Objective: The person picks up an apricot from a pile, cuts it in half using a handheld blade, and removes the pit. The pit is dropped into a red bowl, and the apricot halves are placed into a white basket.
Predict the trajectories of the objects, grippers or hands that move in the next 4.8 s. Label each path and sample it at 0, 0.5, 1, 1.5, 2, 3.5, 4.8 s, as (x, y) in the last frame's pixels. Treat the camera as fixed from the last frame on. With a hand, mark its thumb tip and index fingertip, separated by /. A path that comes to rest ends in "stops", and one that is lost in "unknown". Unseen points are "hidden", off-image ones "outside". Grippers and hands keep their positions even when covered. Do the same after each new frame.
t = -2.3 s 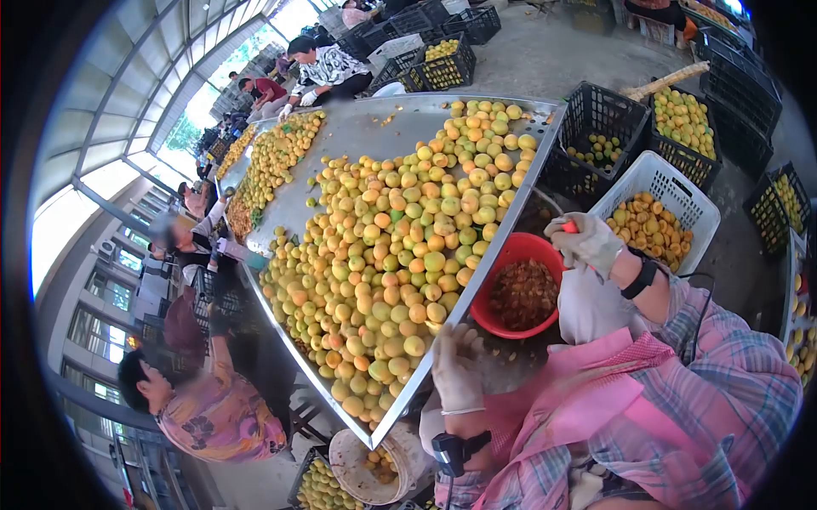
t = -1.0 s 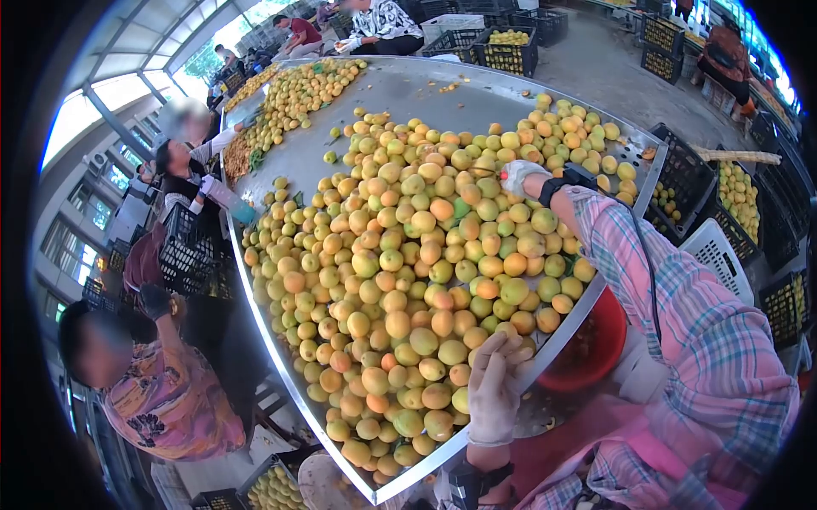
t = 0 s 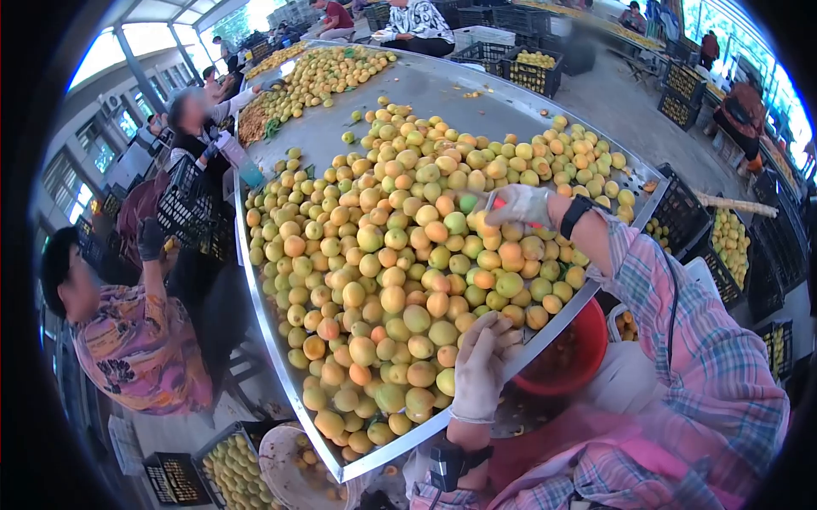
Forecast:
red-handled curved knife: (493, 200) (465, 316) (482, 309) (493, 314) (488, 316) (492, 342) (489, 346)
yellow-orange apricot: (485, 221) (454, 329) (477, 339) (488, 342) (487, 347) (473, 343) (473, 346)
left hand: (484, 330)/(492, 315) (451, 341)/(452, 315) (484, 354)/(474, 325) (500, 347)/(480, 322) (507, 354)/(484, 327) (483, 349)/(472, 328) (488, 359)/(464, 329)
right hand: (489, 222)/(486, 216) (468, 346)/(445, 307) (501, 342)/(494, 328) (508, 332)/(497, 311) (507, 348)/(498, 330) (503, 362)/(502, 341) (495, 363)/(497, 344)

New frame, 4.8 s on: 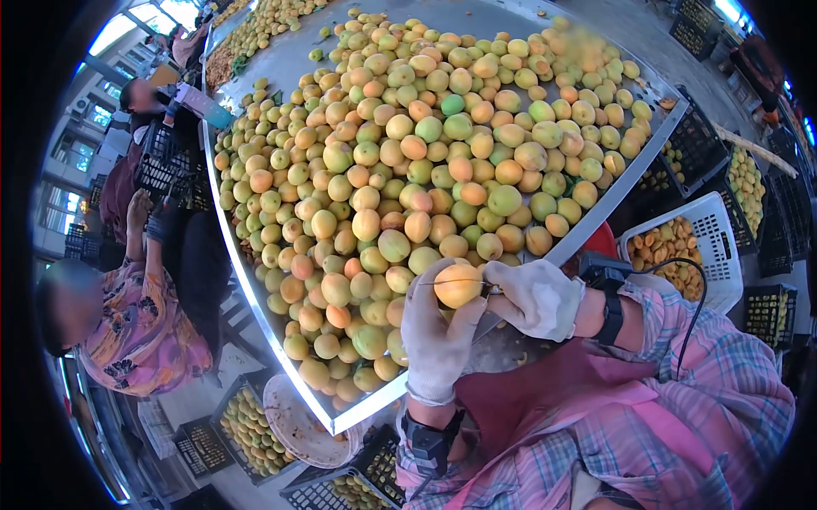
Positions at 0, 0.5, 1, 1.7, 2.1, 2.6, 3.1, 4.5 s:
red-handled curved knife: (477, 283) (482, 282) (486, 278) (483, 284) (482, 291) (490, 290) (490, 287) (748, 221)
yellow-orange apricot: (457, 284) (464, 284) (464, 281) (463, 286) (460, 290) (466, 287) (474, 288) (529, 282)
left hand: (476, 300)/(445, 262) (479, 296)/(444, 258) (482, 291)/(454, 258) (489, 296)/(448, 262) (482, 292)/(460, 269) (498, 291)/(468, 265) (499, 287)/(473, 267) (540, 294)/(549, 269)
right hand: (485, 305)/(488, 280) (490, 304)/(490, 278) (489, 300)/(492, 276) (490, 302)/(489, 281) (488, 307)/(490, 289) (493, 305)/(470, 250) (507, 293)/(473, 254) (740, 239)/(729, 232)

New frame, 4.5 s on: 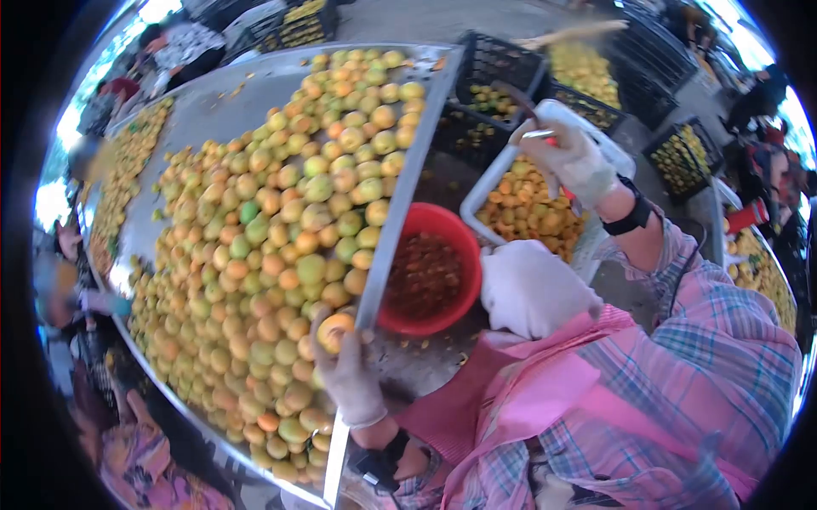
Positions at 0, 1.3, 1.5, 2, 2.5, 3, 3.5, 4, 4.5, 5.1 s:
red-handled curved knife: (531, 117) (312, 321) (308, 280) (311, 264) (306, 255) (285, 282) (285, 246) (329, 251) (334, 325) (320, 332)
yellow-orange apricot: (336, 333) (314, 342) (310, 341) (309, 343) (317, 344) (327, 345) (323, 346) (346, 345) hidden hidden
left hand: (355, 335)/(345, 313) (347, 323)/(332, 315) (338, 322)/(327, 317) (335, 321)/(329, 316) (340, 324)/(336, 317) (355, 326)/(341, 314) (325, 326)/(343, 318) (324, 333)/(330, 314) (327, 336)/(341, 325) (287, 346)/(310, 321)
right hand: (528, 144)/(518, 144) (291, 337)/(280, 331) (279, 312)/(278, 312) (277, 308)/(291, 314) (291, 322)/(284, 307) (286, 334)/(269, 323) (269, 282)/(295, 301) (327, 330)/(302, 311) (323, 356)/(309, 353) (312, 344)/(303, 331)

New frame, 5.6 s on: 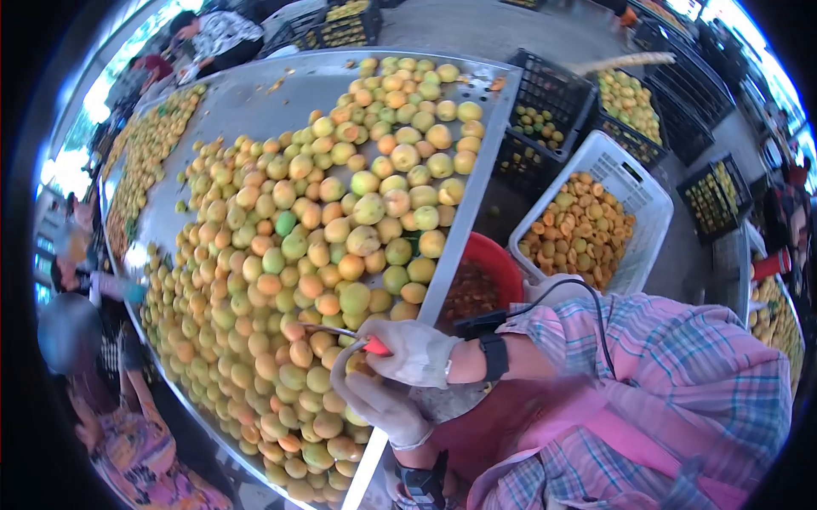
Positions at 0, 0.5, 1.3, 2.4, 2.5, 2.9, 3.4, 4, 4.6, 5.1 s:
red-handled curved knife: (360, 339) (431, 272) (407, 349) (310, 276) (305, 277) (308, 270) (298, 277) (300, 292) (323, 372) (348, 363)
yellow-orange apricot: (359, 363) (376, 366) (398, 370) hidden hidden hidden hidden hidden hidden hidden
left hand: (356, 375)/(353, 352) (390, 365)/(375, 357) (391, 379)/(366, 346) (386, 371)/(379, 350) (388, 371)/(380, 350) (383, 389)/(375, 369) (357, 440)/(351, 418) (364, 440)/(357, 418) (349, 423)/(329, 389) (351, 410)/(333, 381)
right hand: (369, 356)/(364, 338) (432, 309)/(419, 293) (415, 379)/(406, 358) (310, 293)/(313, 274) (307, 290)/(310, 273) (320, 289)/(315, 271) (313, 303)/(312, 269) (316, 314)/(311, 289) (324, 399)/(320, 379) (360, 394)/(339, 374)

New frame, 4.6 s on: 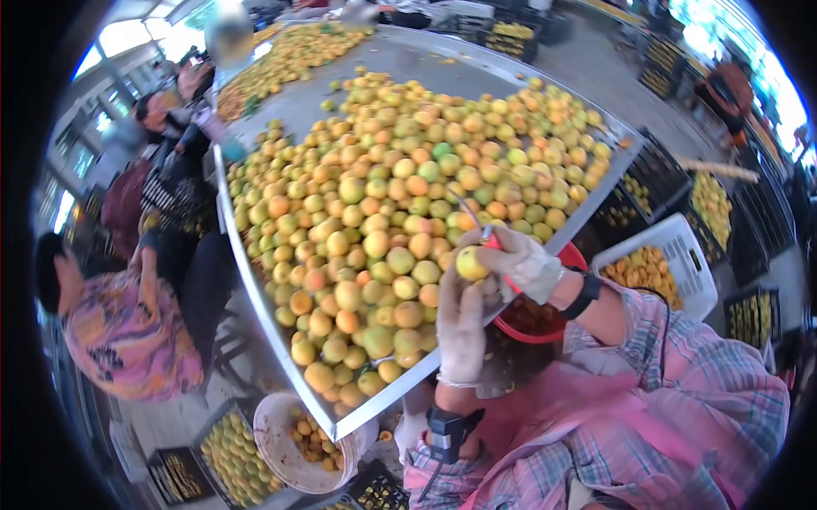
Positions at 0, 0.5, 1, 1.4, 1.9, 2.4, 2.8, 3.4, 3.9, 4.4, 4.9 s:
red-handled curved knife: (485, 233) (499, 242) (508, 236) (507, 242) (503, 249) (505, 239) (518, 238) (507, 274) (504, 279) (502, 277) (497, 283)
yellow-green apricot: (472, 263) (475, 268) (497, 262) (503, 261) (499, 268) (499, 264) (491, 274) (490, 270) (492, 270) (486, 277) (482, 277)
left hand: (477, 287)/(462, 262) (484, 277)/(469, 258) (511, 268)/(492, 255) (515, 269)/(494, 253) (515, 274)/(489, 257) (521, 269)/(486, 255) (506, 273)/(488, 257) (505, 271)/(486, 260) (513, 274)/(489, 258) (505, 281)/(483, 261) (501, 281)/(477, 259)
right hand: (478, 251)/(467, 245) (499, 266)/(483, 251) (522, 257)/(509, 234) (520, 258)/(508, 239) (515, 264)/(503, 237) (513, 266)/(502, 240) (524, 268)/(516, 241) (516, 292)/(518, 274) (514, 302)/(515, 284) (511, 298)/(511, 271) (503, 303)/(501, 280)

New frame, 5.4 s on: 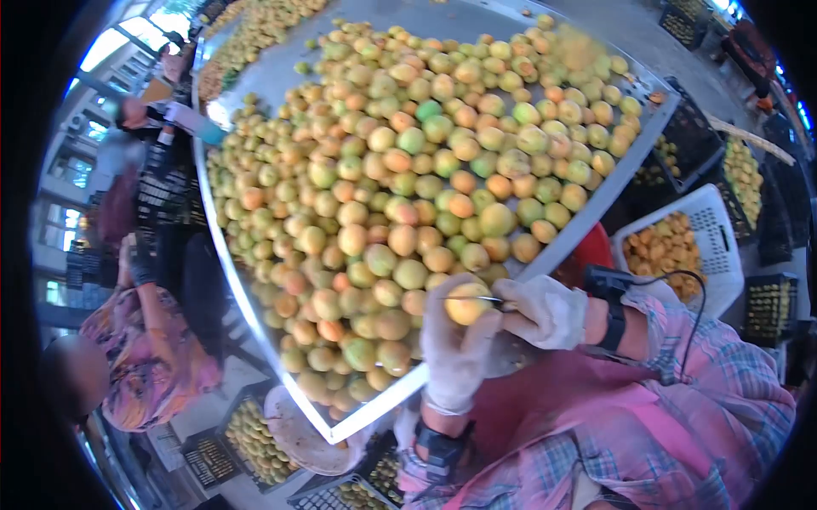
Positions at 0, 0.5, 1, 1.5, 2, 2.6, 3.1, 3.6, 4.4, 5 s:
red-handled curved knife: (490, 300) (491, 297) (493, 300) (488, 304) (480, 309) (503, 335) (514, 343) (514, 338) (655, 212) (524, 301)
yellow-green apricot: (467, 303) (473, 302) (469, 301) (471, 303) (467, 308) (491, 330) (513, 338) (510, 333) (496, 336) (501, 340)
left hand: (495, 314)/(465, 277) (493, 311)/(467, 279) (479, 304)/(465, 278) (490, 310)/(460, 279) (500, 311)/(460, 286) (510, 328)/(487, 301) (536, 337)/(513, 308) (524, 339)/(504, 311) (509, 345)/(500, 306) (516, 344)/(500, 304)
right hand: (500, 327)/(495, 293) (498, 322)/(497, 300) (493, 321)/(497, 300) (490, 321)/(492, 300) (494, 326)/(489, 303) (521, 346)/(490, 309) (539, 351)/(502, 310) (534, 347)/(499, 301) (666, 247)/(658, 202) (533, 339)/(520, 321)

